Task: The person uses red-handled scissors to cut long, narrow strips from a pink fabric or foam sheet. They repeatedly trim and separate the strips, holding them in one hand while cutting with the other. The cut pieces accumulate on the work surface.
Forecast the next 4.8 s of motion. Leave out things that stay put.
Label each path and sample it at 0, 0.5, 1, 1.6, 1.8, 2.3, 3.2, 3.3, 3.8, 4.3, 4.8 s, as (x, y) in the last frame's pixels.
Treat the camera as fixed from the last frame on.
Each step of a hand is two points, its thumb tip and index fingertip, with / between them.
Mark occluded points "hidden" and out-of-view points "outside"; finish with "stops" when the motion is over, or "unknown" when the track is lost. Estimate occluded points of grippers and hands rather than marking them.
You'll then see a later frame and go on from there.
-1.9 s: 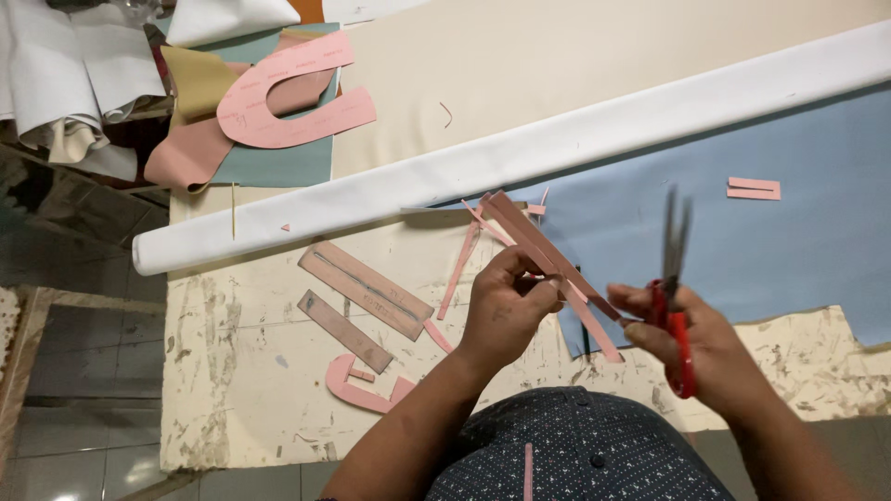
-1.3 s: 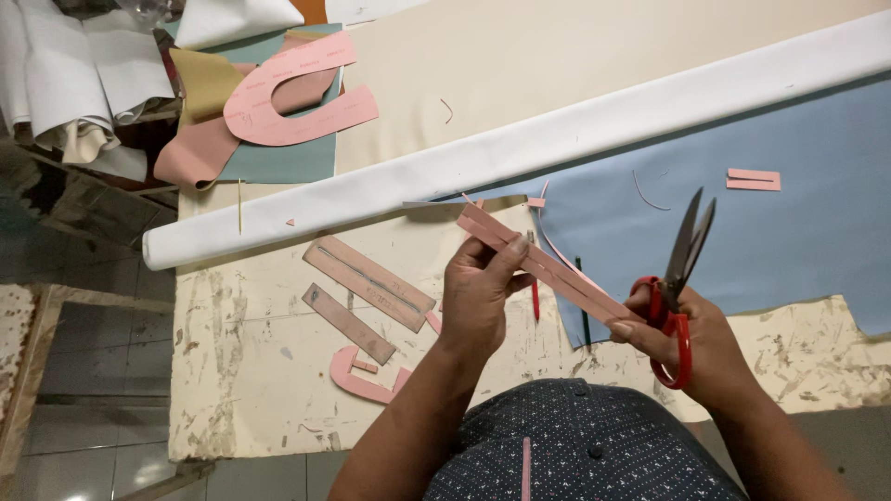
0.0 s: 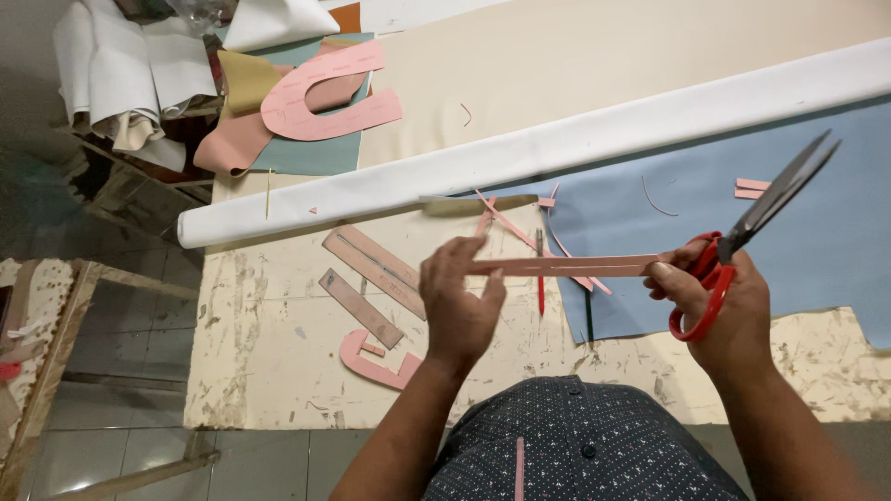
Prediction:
red-handled scissors: (727, 248) (706, 231) (612, 304) (614, 299) (614, 299) (613, 303) (608, 307) (606, 307) (603, 309) (624, 304) (711, 259)
long pink slit strip: (564, 266) (580, 275) (561, 290) (560, 291) (561, 290) (565, 286) (566, 291) (565, 290) (567, 290) (569, 288) (610, 173)
left hand: (498, 270)/(483, 238) (589, 282)/(591, 282) (545, 211)/(549, 224) (530, 195)/(538, 217) (526, 191)/(547, 215) (555, 203)/(558, 203) (567, 229)/(567, 221) (559, 219)/(561, 205) (559, 215)/(557, 209) (531, 206)/(532, 217) (498, 218)/(498, 213)
right hand: (664, 268)/(683, 261) (643, 258)/(651, 248) (575, 339)/(589, 324) (572, 333)/(587, 323) (572, 333)/(589, 324) (571, 332)/(586, 322) (568, 337)/(583, 326) (570, 338)/(581, 328) (579, 338)/(589, 327) (590, 338)/(601, 326) (672, 259)/(651, 266)

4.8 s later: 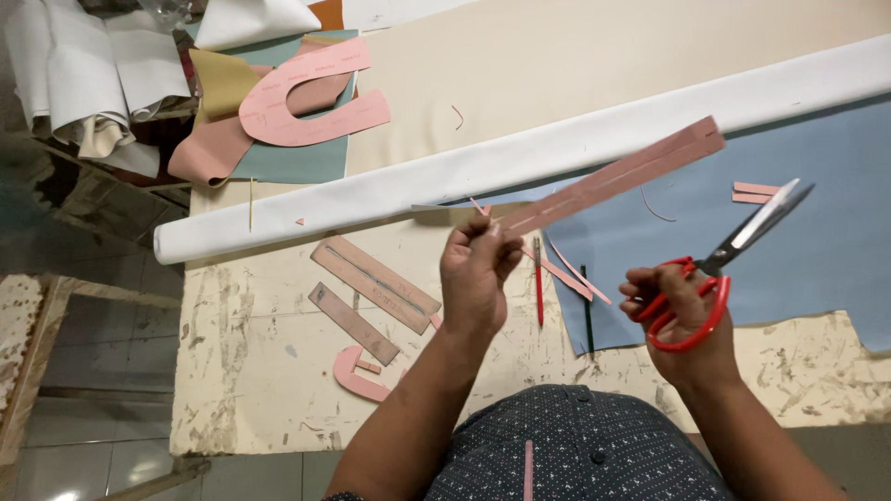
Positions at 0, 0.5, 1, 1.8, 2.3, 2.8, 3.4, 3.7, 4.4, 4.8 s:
red-handled scissors: (711, 266) (700, 238) (677, 257) (660, 266) (658, 267) (649, 274) (633, 292) (658, 281) (649, 284) (661, 288)
long pink slit strip: (608, 180) (660, 203) (608, 194) (594, 200) (593, 204) (584, 213) (564, 184) (572, 207) (580, 236) (574, 220)
left hand: (494, 226)/(493, 221) (591, 307)/(597, 307) (586, 303)/(592, 312) (583, 303)/(586, 299) (582, 305)/(585, 297) (568, 293)/(580, 284) (563, 273)/(569, 264) (575, 295)/(578, 281) (598, 321)/(621, 289) (583, 300)/(592, 286)
right hand: (672, 267)/(649, 272) (630, 259)/(646, 243) (614, 281)/(624, 267) (603, 294)/(618, 278) (602, 297)/(618, 279) (601, 303)/(614, 283) (597, 319)/(603, 299) (613, 309)/(616, 289) (637, 329)/(611, 321) (619, 322)/(612, 306)

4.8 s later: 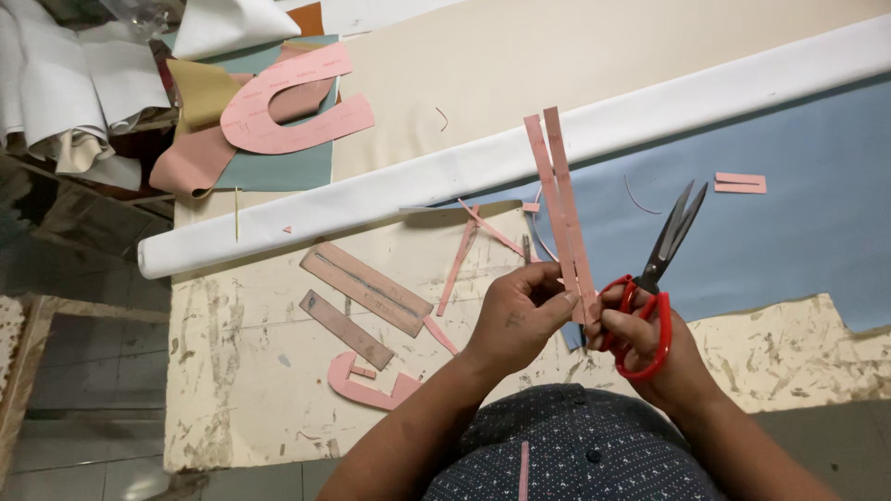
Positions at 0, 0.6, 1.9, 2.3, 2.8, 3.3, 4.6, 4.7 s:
red-handled scissors: (650, 280) (633, 296) (581, 320) (583, 318) (583, 317) (586, 325) (595, 304) (592, 321)
long pink slit strip: (562, 216) (573, 229) (508, 188) (531, 180) (525, 175) (595, 281) (557, 253) (560, 264)
left hand: (575, 296)/(583, 281) (584, 301)/(588, 298) (526, 250)/(531, 230) (543, 261)/(530, 240) (541, 262)/(538, 247) (519, 249)/(529, 237) (552, 253)/(558, 240) (561, 262)/(565, 251)
right hand: (611, 315)/(604, 300) (591, 326)/(599, 315) (569, 343)/(555, 331) (573, 343)/(556, 325) (578, 341)/(558, 330) (572, 351)/(568, 336) (566, 312)/(575, 274) (568, 337)/(567, 296)

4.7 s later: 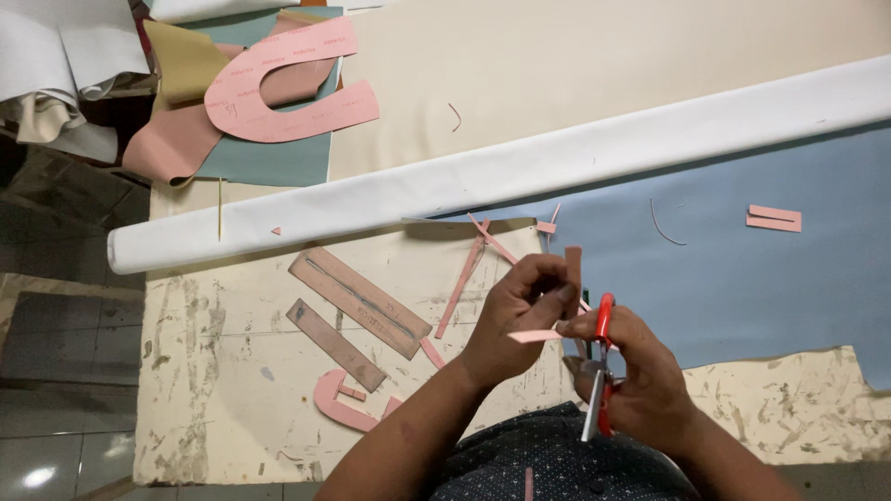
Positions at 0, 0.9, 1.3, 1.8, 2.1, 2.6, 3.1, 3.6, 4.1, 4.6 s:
red-handled scissors: (601, 362) (571, 302) (592, 335) (595, 342) (597, 338) (596, 341) stops
long pink slit strip: (572, 295) (589, 337) (575, 331) (575, 333) (577, 333) (576, 335) (577, 335) (576, 339) (579, 339) (579, 349)
left hand: (573, 292)/(578, 279) (563, 281)/(558, 259) (557, 289)/(559, 271) (552, 292)/(558, 275) (555, 291)/(558, 274) (551, 291)/(554, 276) stops
right hand: (573, 372)/(578, 333) (570, 376)/(573, 335) (567, 376)/(599, 342) (573, 380)/(612, 361) (575, 377)/(616, 355) (575, 380)/(613, 358) stops

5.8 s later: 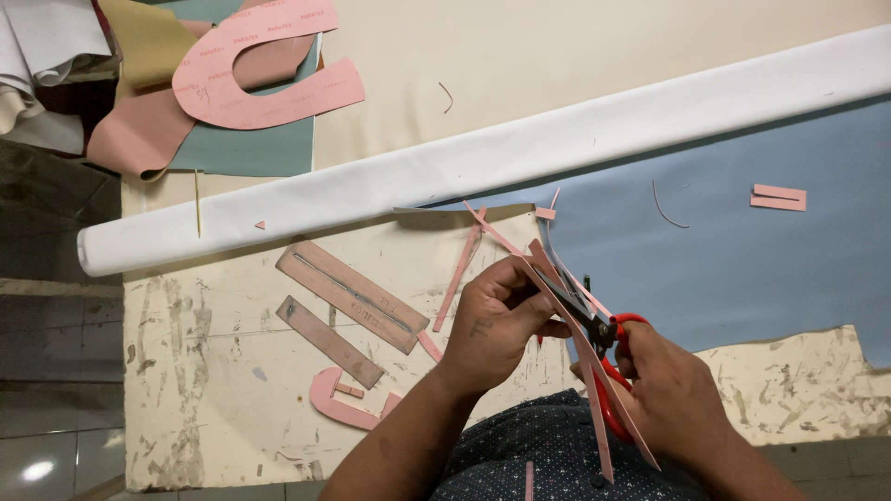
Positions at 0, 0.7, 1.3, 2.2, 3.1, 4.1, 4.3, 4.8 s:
long pink slit strip: (588, 355) (588, 361) (587, 361) (589, 369) (589, 373) (591, 375) stops
left hand: (558, 292)/(562, 284) (555, 296)/(565, 289) (563, 300)/(566, 294) (553, 293)/(563, 304) (554, 296)/(563, 307) (546, 287)/(568, 287) stops

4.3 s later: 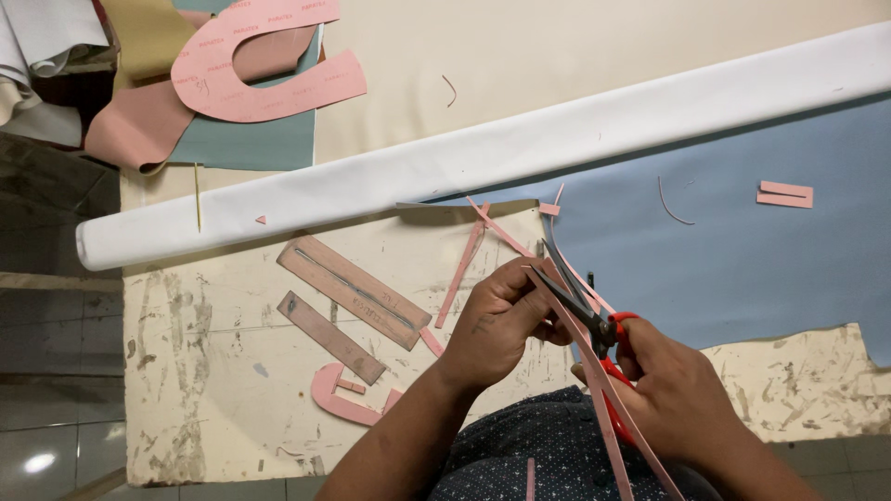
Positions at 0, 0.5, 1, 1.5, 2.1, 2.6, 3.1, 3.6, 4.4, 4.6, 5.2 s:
red-handled scissors: (601, 331) (604, 335) (602, 327) (601, 323) (602, 320) (600, 317) (600, 314) (598, 305) (672, 254) (668, 262) (697, 272)
long pink slit strip: (596, 374) (596, 376) (593, 376) (591, 376) (589, 377) (587, 378) (583, 378) (580, 381) (613, 350) (616, 358) (609, 289)
left hand: (550, 284)/(572, 284) (552, 285)/(572, 290) (559, 294)/(571, 299) (564, 295)/(579, 304) (565, 301)/(575, 312) (568, 301)/(583, 308) (567, 296)/(576, 309) (566, 296)/(574, 312) (583, 279)/(590, 274) (590, 264)/(595, 265) (601, 301)/(613, 287)
right hand: (575, 372)/(609, 335) (579, 382)/(604, 336) (581, 370)/(612, 332) (586, 363)/(620, 338) (592, 362)/(616, 327) (598, 352)/(616, 326) (598, 353)/(618, 326) (598, 343)/(614, 310) (617, 285)/(629, 262) (614, 301)/(625, 270) (641, 283)/(670, 263)

